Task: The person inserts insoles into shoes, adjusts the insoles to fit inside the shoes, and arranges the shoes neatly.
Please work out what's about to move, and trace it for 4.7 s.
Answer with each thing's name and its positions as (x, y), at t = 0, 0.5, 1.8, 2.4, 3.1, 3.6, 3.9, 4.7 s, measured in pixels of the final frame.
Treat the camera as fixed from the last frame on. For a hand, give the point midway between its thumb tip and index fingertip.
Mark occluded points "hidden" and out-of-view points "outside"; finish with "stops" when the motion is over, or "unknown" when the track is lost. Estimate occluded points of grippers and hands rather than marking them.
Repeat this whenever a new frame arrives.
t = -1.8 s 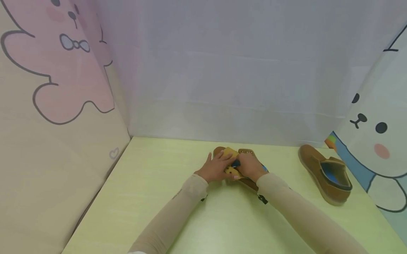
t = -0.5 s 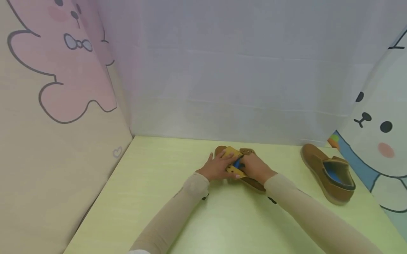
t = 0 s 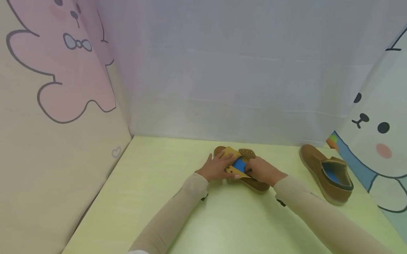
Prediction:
right hand: (245, 174) (246, 176) (256, 176) (254, 178) (246, 173) (251, 173) (246, 172) (248, 175)

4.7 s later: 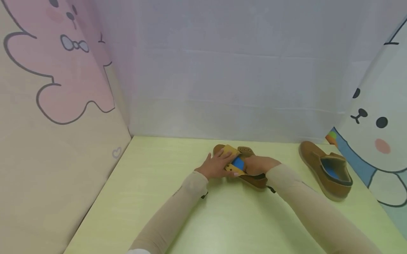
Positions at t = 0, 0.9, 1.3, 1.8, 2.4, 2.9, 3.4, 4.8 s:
blue insole: (240, 164) (240, 164) (240, 164) (248, 168) stops

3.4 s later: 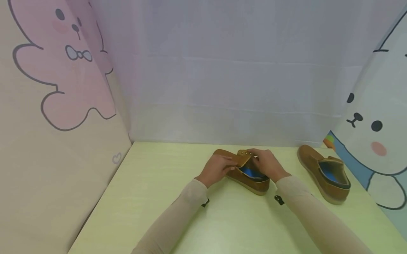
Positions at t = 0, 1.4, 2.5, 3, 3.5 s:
brown suede shoe: (241, 172) (241, 173) (241, 172) (253, 168) (285, 165)
blue insole: (249, 172) (249, 172) (249, 173) (262, 171) (292, 168)
left hand: (236, 166) (232, 163) (216, 166) (213, 168) (214, 169)
right hand: (249, 154) (245, 157) (248, 174) (262, 169) (292, 166)

